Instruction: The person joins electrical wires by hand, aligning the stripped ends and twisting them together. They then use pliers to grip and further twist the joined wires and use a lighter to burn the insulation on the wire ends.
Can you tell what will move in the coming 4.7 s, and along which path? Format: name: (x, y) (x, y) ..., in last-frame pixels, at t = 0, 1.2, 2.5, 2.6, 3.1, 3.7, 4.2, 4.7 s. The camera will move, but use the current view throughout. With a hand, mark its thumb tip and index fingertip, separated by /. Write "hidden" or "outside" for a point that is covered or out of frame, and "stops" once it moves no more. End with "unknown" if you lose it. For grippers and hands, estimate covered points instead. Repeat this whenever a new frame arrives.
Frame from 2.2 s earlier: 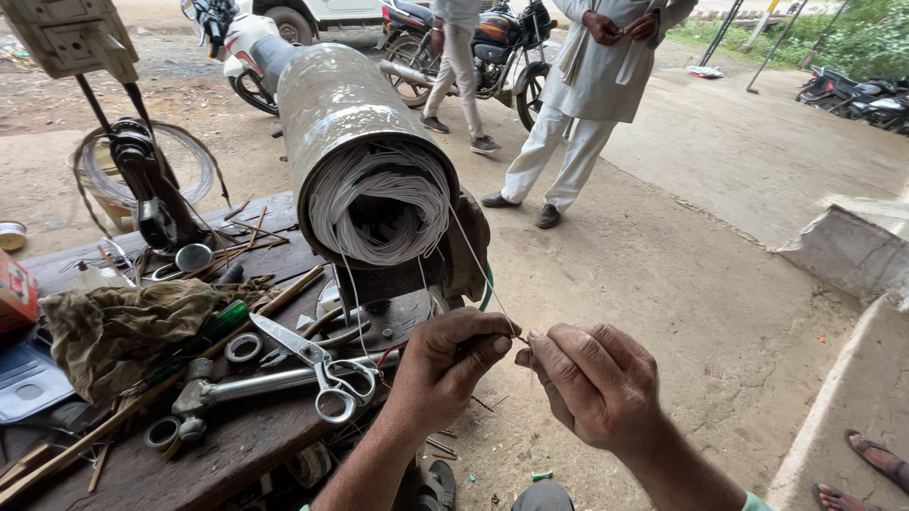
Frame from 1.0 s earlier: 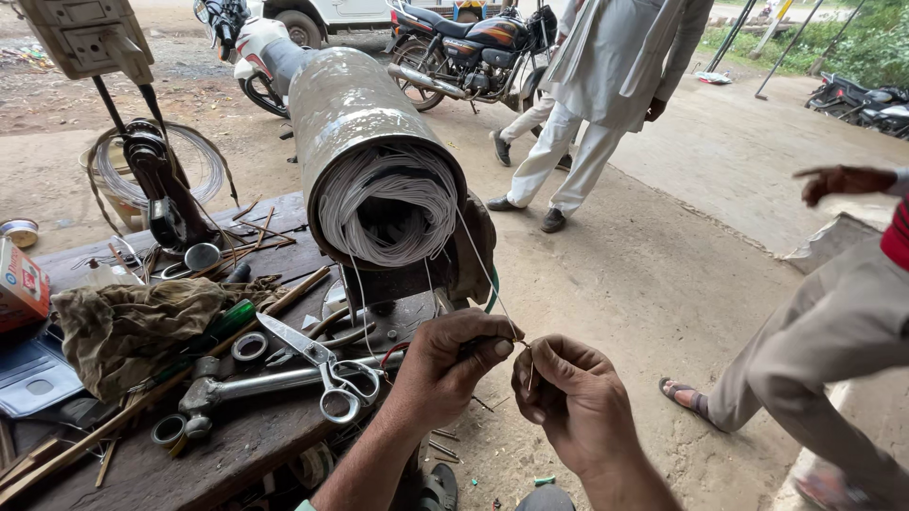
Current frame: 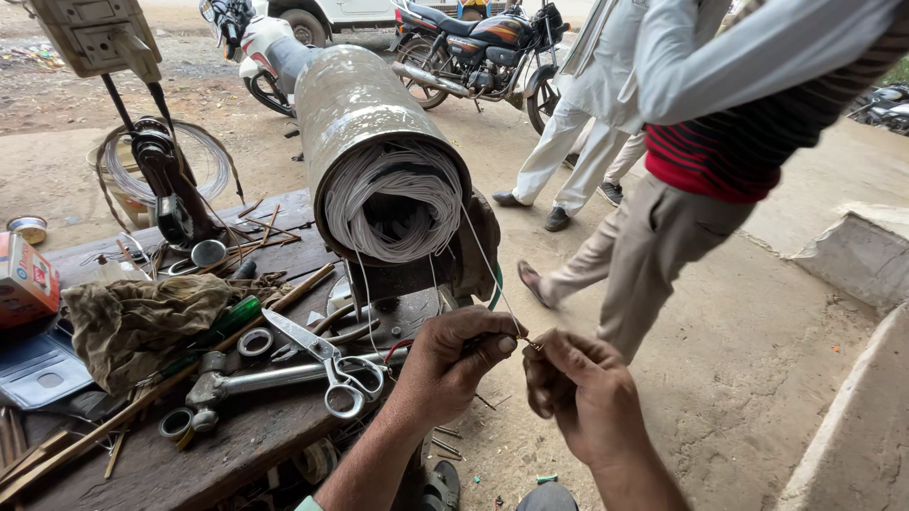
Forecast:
dark-handled combination pliers: (332, 339) (332, 339) (344, 331) (358, 334) (516, 411) (647, 408) (629, 386) (610, 385)
silver scissors: (331, 359) (331, 359) (327, 352) (320, 355) (293, 340) (305, 340) stops
yellow wire spliced to a white lead: (523, 338) (529, 331) (551, 331) (551, 331) (551, 331) (555, 335) (533, 347) (523, 353)
left hand: (516, 342)/(522, 335) (523, 338)/(533, 325) (383, 405)/(373, 384) (374, 403)/(359, 384) (329, 378)/(313, 350) (541, 341)/(552, 326) (525, 346)/(532, 344) (518, 350)/(525, 344)
right hand: (562, 340)/(543, 357) (557, 356)/(552, 348) (365, 345)/(377, 335) (383, 341)/(399, 334) (576, 428)/(544, 411) (629, 461)/(605, 438) (626, 451)/(617, 418) (608, 450)/(627, 441)

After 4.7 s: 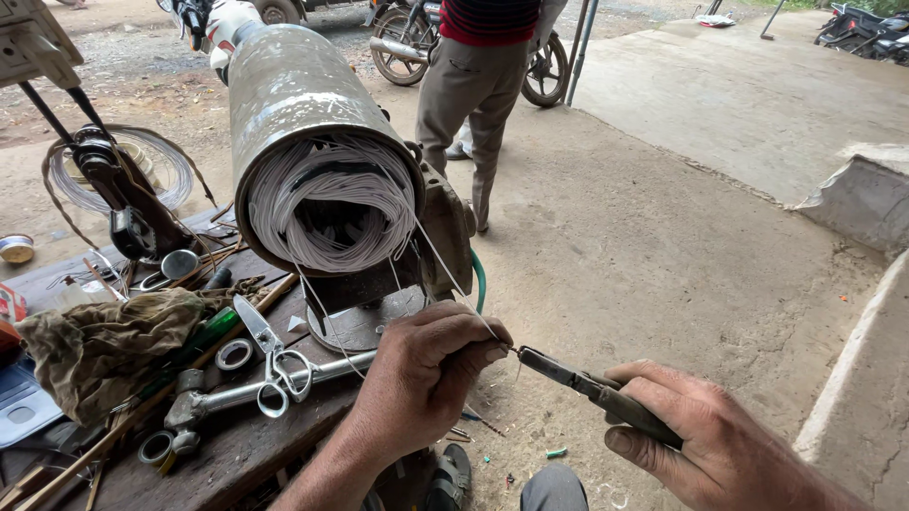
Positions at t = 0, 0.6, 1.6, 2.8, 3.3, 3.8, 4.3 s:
dark-handled combination pliers: (594, 390) (590, 406) (591, 382) (593, 346) (594, 340) (571, 368) (558, 380)
yellow wire spliced to a white lead: (508, 348) (507, 351) (502, 355) (500, 347) (498, 336) (490, 344) (489, 335)
left hand: (500, 348)/(507, 342) (498, 351)/(503, 344) (491, 356)/(492, 352) (484, 349)/(491, 343) (486, 335)/(490, 332) (491, 350)/(497, 336) (492, 347)/(496, 337)
right hand: (606, 440)/(625, 427) (635, 469)/(589, 394) (608, 416)/(604, 328) (622, 359)/(645, 326) (633, 376)/(640, 363) (563, 389)/(568, 340) (545, 404)/(541, 380)

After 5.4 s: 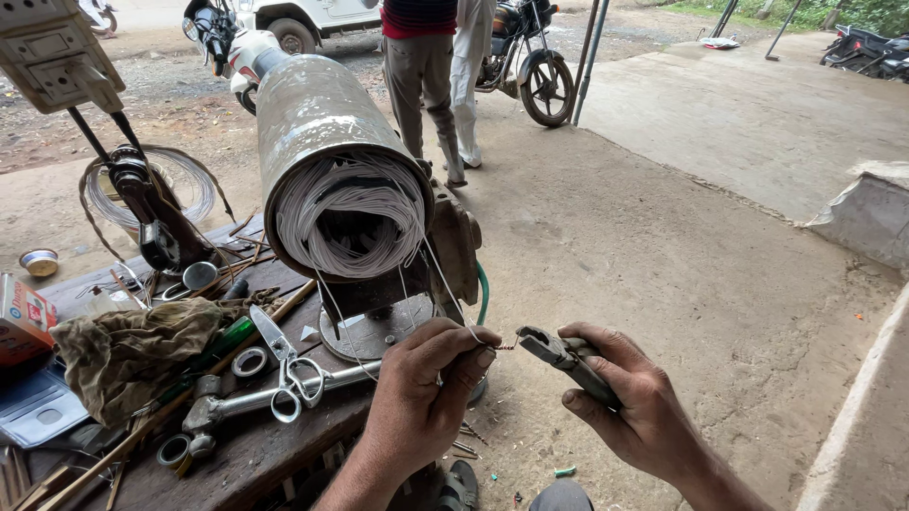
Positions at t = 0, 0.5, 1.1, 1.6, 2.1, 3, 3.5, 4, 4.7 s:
dark-handled combination pliers: (571, 362) (551, 384) (587, 406) (619, 457) (558, 471) outside (545, 480) (539, 494) (556, 486)
blue wire spliced to a white lead: hidden hidden (472, 403) (469, 405) (449, 414) stops
left hand: (489, 352)/(498, 342) (487, 351)/(497, 338) (419, 429)/(408, 403) (493, 417)/(515, 411) (470, 430)/(482, 422) (476, 429)/(480, 441) (479, 426)/(484, 420) stops
right hand: (560, 398)/(575, 380) (547, 420)/(551, 432) (580, 440)/(576, 421) (614, 489)/(629, 449) (570, 510)/(581, 463) outside outside/(563, 473) outside outside/(567, 487)

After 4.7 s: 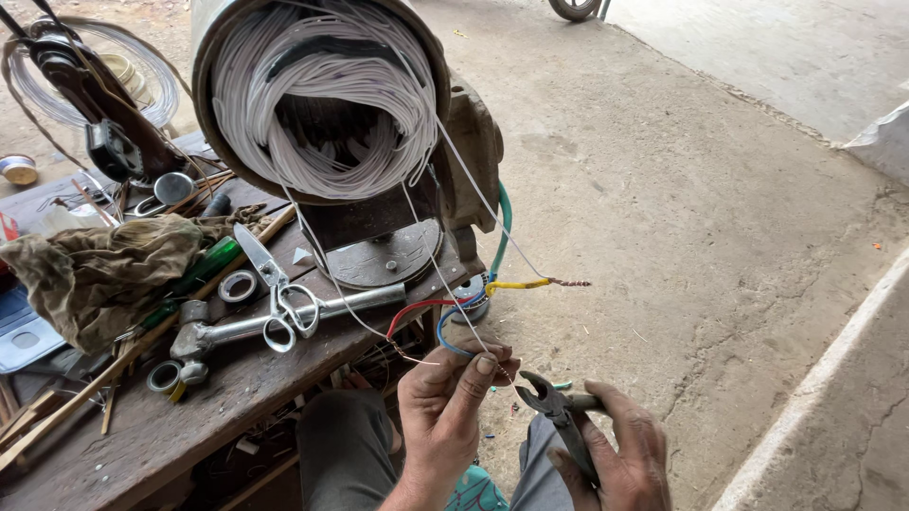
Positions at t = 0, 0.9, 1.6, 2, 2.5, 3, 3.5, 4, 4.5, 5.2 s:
dark-handled combination pliers: (562, 416) (549, 428) (537, 450) (570, 417) (559, 433) (575, 425) (589, 390) (594, 356) (602, 351) (590, 354)
blue wire spliced to a white lead: (456, 351) (458, 351) (461, 351) (464, 349) (464, 350) (477, 358) (511, 344) (562, 330) (558, 340) (529, 335)
left hand: (486, 363)/(497, 357) (490, 364)/(500, 356) (489, 368)/(504, 358) (504, 361)/(512, 348) (499, 367)/(511, 357) (474, 384)/(472, 367) (529, 378)/(500, 344) (554, 345)/(561, 311) (549, 346)/(557, 313) (535, 355)/(563, 324)
right hand: (556, 455)/(574, 416) (552, 463)/(555, 451) (555, 480)/(542, 477) (564, 453)/(584, 413) (557, 465)/(558, 445) (585, 468)/(559, 458) (558, 401)/(583, 366) (559, 366)/(588, 329) (564, 363)/(591, 327) (566, 363)/(587, 332)

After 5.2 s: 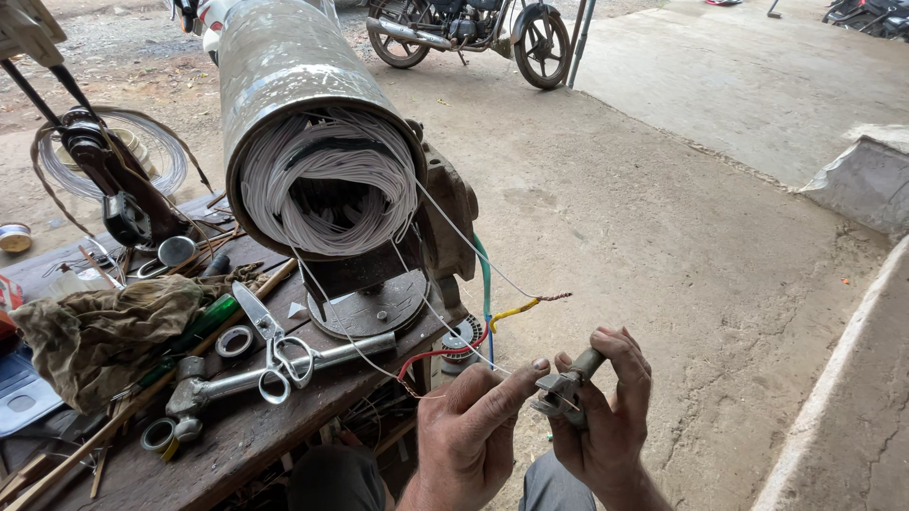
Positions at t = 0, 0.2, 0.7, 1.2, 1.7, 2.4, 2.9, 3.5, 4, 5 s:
dark-handled combination pliers: (571, 390) (565, 391) (562, 389) (580, 408) (586, 387) (517, 444) (476, 430) (468, 429) (460, 429) (488, 448)
blue wire spliced to a white lead: (511, 373) (509, 372) (495, 367) (537, 378) (502, 385) stops
red wire spliced to a white lead: (419, 356) (419, 356) (419, 356) (419, 356) (419, 356) (428, 355) (425, 352) (429, 349) stops
left hand: (519, 392)/(540, 360) (519, 394)/(539, 360) (523, 383)/(531, 349) (525, 386)/(534, 351) (525, 401)/(515, 353) (394, 372)/(411, 384) (401, 362)/(421, 385) (414, 364)/(429, 375) (409, 361)/(406, 399) (409, 367)/(427, 374)
right hand: (549, 400)/(566, 369) (542, 395)/(570, 382) (541, 399)/(567, 380) (562, 418)/(578, 420) (585, 403)/(572, 436) (514, 484)/(517, 450) (477, 471)/(492, 428) (466, 467)/(482, 432) (456, 471)/(478, 438) (476, 488)/(490, 441)

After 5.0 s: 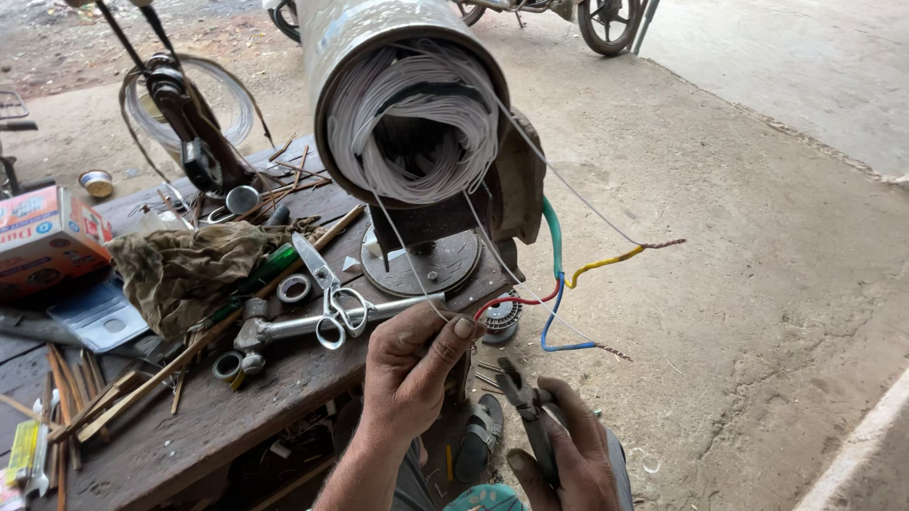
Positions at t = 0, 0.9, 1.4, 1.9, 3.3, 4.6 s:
dark-handled combination pliers: (530, 414) (486, 413) (516, 395) (510, 404) (507, 405) (527, 373)
left hand: (463, 325)/(479, 335) (467, 325)/(479, 338) (480, 322)/(492, 333) (477, 325)/(489, 335) (473, 329)/(488, 332) (495, 387)/(494, 372)
right hand: (515, 451)/(532, 408) (519, 468)/(481, 456) (501, 428)/(519, 387) (505, 441)/(505, 430) (496, 442)/(503, 429) (533, 413)/(506, 387)

